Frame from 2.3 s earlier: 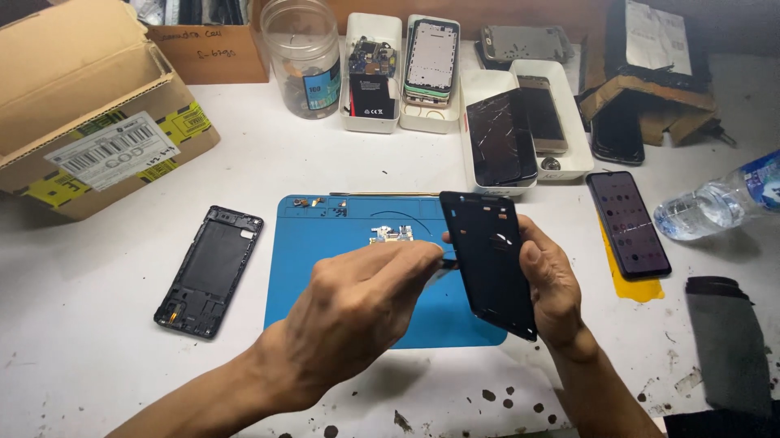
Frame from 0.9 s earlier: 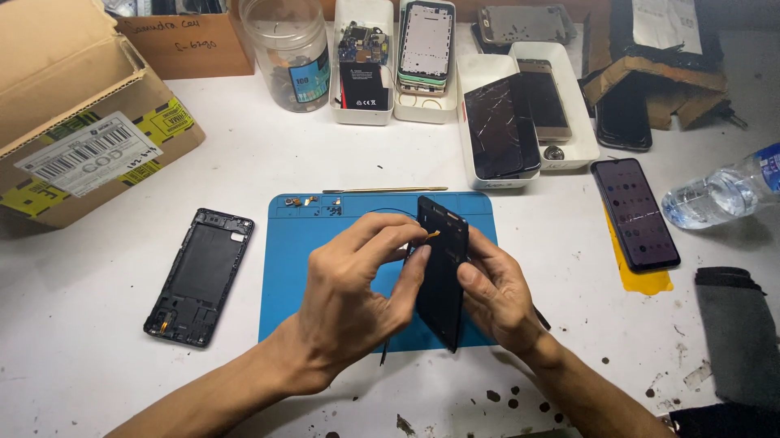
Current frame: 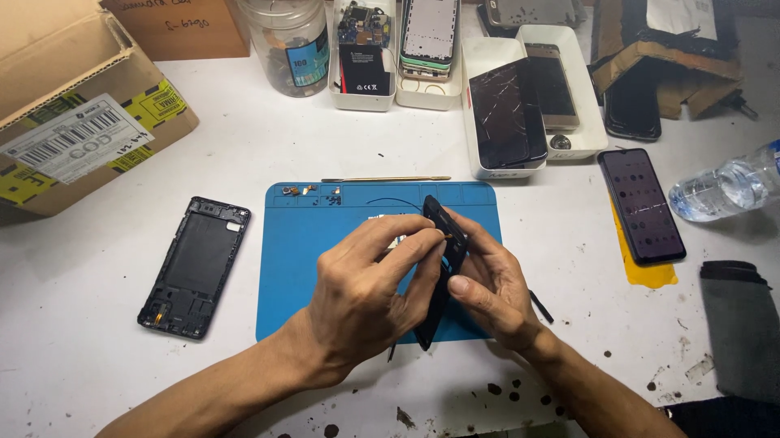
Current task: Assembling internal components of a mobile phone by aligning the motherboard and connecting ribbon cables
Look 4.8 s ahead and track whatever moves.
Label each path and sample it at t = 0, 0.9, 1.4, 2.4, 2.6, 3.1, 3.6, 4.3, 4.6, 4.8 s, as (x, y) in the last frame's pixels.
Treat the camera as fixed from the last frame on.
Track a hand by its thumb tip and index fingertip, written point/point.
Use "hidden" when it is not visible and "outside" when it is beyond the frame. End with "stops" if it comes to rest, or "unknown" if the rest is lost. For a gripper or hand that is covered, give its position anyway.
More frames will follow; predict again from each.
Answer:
black phone midframe with white label: (441, 270) (429, 275) (415, 277) (391, 269) (391, 271) (380, 270) (374, 272) (372, 280) (374, 277) (381, 264)
left hand: (433, 238)/(438, 241) (429, 259)/(439, 227) (416, 267)/(425, 227) (390, 255)/(395, 201) (390, 258)/(399, 202) (372, 254)/(375, 198) (359, 257)/(359, 195) (367, 283)/(371, 266) (365, 285)/(373, 256) (369, 282)/(374, 270)
right hand: (454, 282)/(436, 208) (430, 289)/(441, 213) (399, 285)/(446, 219) (403, 223)/(402, 217) (400, 226)/(400, 218) (415, 220)/(407, 204) (397, 217)/(386, 202) (396, 264)/(391, 247) (401, 263)/(394, 244) (404, 241)/(396, 220)

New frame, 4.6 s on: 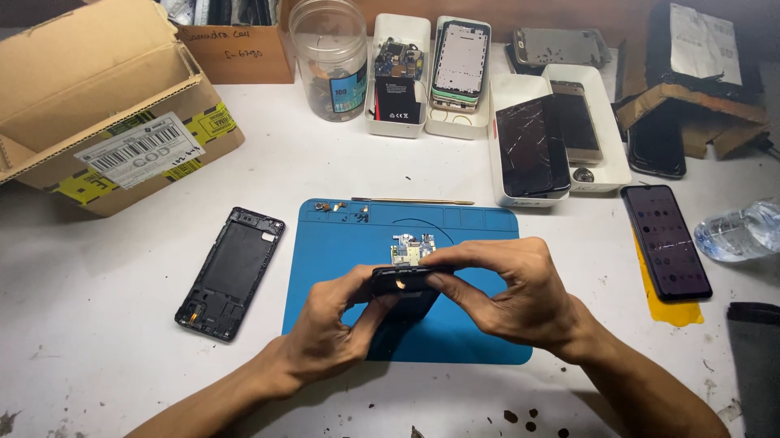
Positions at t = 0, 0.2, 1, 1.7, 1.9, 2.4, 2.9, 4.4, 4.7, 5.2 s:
black phone midframe with white label: (403, 292) (409, 280) (400, 274) (394, 293) (393, 294) (397, 307) (391, 310) (390, 318) stops
blue phone motherboard: (412, 249) (412, 249) (412, 249) (412, 249) (412, 249) (412, 249) (412, 249) (426, 253) (426, 239) (378, 268)
left hand: (393, 299)/(402, 272) (395, 297)/(401, 286) (392, 277)/(404, 257) (384, 287)/(391, 265) (382, 285)/(388, 269) (368, 280)/(370, 238) (367, 282)/(365, 249) (362, 292)/(370, 258) (361, 297)/(369, 257) (362, 305)/(364, 249)
right hand: (429, 280)/(425, 261) (433, 259)/(427, 240) (415, 305)/(423, 304) (418, 312)/(431, 320) (411, 316)/(429, 326) (412, 321)/(418, 329) (402, 325)/(419, 312) (435, 274)/(441, 239) (450, 253)/(447, 225) (408, 281)/(405, 248)

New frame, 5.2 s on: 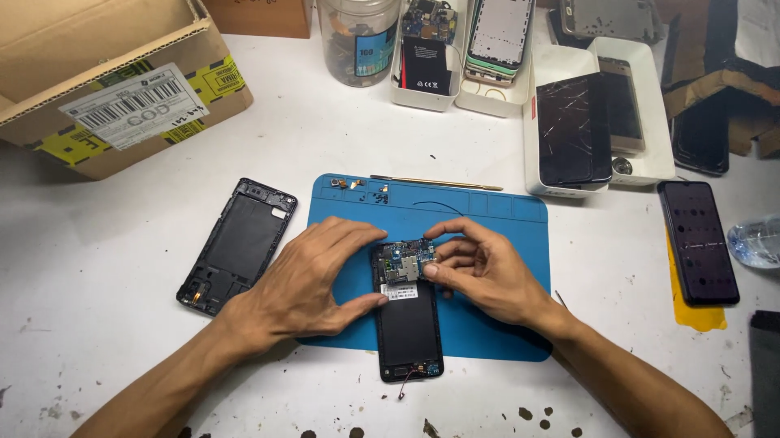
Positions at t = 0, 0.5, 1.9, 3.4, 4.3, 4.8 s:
blue phone motherboard: (407, 262) (399, 263) (396, 260) (446, 211) (428, 239) (439, 229)
left hand: (381, 296)/(386, 235) (382, 282)/(383, 246) (381, 279)/(379, 243) (380, 273)/(375, 229) (386, 277)/(383, 232) (381, 268)/(378, 224)
right hand: (430, 271)/(427, 235) (417, 288)/(419, 241) (402, 243)/(401, 252) (459, 217)/(448, 189) (439, 246)/(425, 218) (454, 231)/(430, 205)

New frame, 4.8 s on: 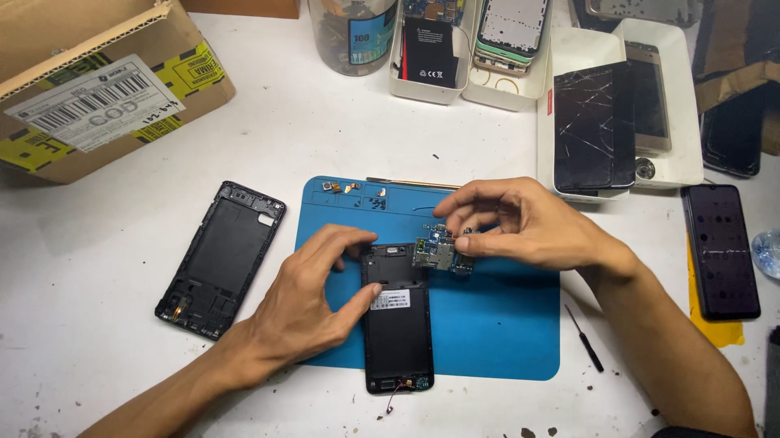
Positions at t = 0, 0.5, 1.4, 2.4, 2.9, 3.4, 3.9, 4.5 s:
blue phone motherboard: (442, 251) (464, 280) (464, 281) (464, 290) (443, 320) (424, 313) (423, 300) (404, 282)
left hand: (378, 286)/(375, 238) (386, 284)/(386, 244) (400, 307)/(394, 244) (404, 306)/(397, 233) (415, 315)/(415, 305) (407, 322)/(405, 307) (402, 313)/(398, 298) (391, 311)/(386, 275)
right hand: (458, 249)/(433, 217) (468, 272)/(443, 254) (486, 279)/(452, 244) (484, 293)/(453, 281) (462, 306)/(438, 302) (429, 288)/(428, 281) (422, 276)/(419, 262) (414, 252)/(400, 246)

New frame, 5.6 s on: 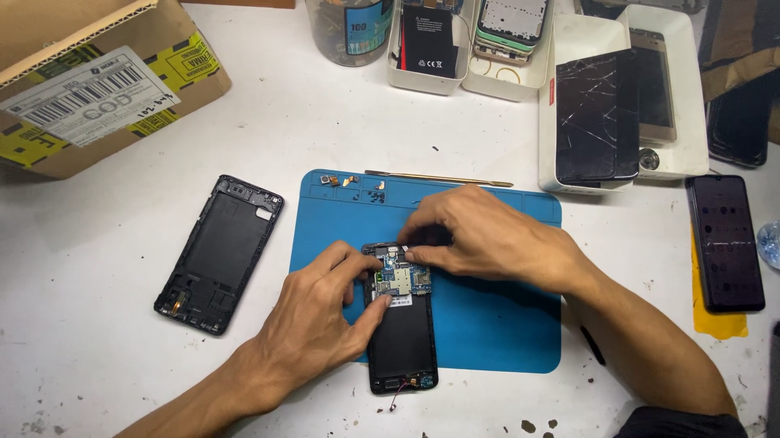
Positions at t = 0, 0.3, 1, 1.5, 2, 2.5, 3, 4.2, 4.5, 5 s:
black phone midframe with white label: (400, 319) (400, 319) (405, 324) (409, 330) (426, 324) (450, 342) (422, 302) (391, 282) (386, 277) (398, 283)
blue phone motherboard: (402, 277) (405, 280) (453, 269) (479, 274) (512, 294) hidden hidden (493, 310) (446, 295) (423, 276)
black display panel with ribbon cable: hidden hidden hidden hidden hidden (452, 342) (424, 302) hidden hidden hidden
left hand: (386, 298)/(381, 265) (392, 304)/(383, 268) (400, 312)/(374, 251) (401, 320)/(390, 244) (402, 301)/(406, 277) (423, 381)/(424, 386) (403, 418)/(417, 398) (382, 284)/(340, 233) (372, 272)/(341, 246) (380, 276)/(342, 206)
right hand: (406, 257)/(399, 246) (412, 254)/(414, 253) (453, 228)/(440, 232) (432, 284)/(432, 280) (452, 295)/(466, 298) (499, 364)/(478, 350) (460, 349)/(506, 372) (467, 248)/(470, 255) (468, 280)/(459, 244) (462, 277)/(452, 234)

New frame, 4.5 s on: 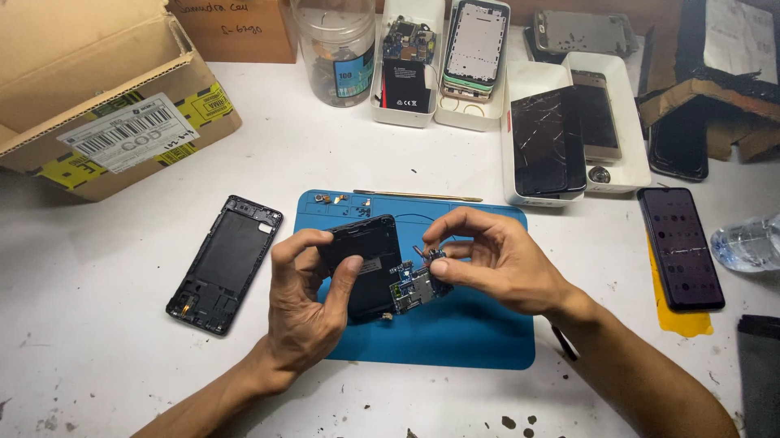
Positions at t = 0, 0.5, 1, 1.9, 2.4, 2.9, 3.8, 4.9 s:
black phone midframe with white label: (364, 268) (373, 270) (372, 276) (377, 281) (379, 283) (379, 286) (380, 289) (381, 298)
blue phone motherboard: (418, 285) (396, 267) (382, 252) (371, 249) (375, 253) (374, 258) (373, 260) (379, 274)
left hand: (354, 266)/(326, 241) (359, 266)/(327, 208) (349, 266)/(351, 215) (354, 266)/(358, 216) (363, 266)/(362, 226) (365, 270)/(362, 228) (367, 276)/(363, 229) (376, 294)/(361, 250)
right hand: (435, 270)/(428, 242) (429, 266)/(419, 231) (409, 245)/(410, 212) (399, 239)/(396, 218) (398, 242)/(387, 208) (398, 232)/(396, 227) (391, 241)/(393, 231) (396, 259)/(395, 251)

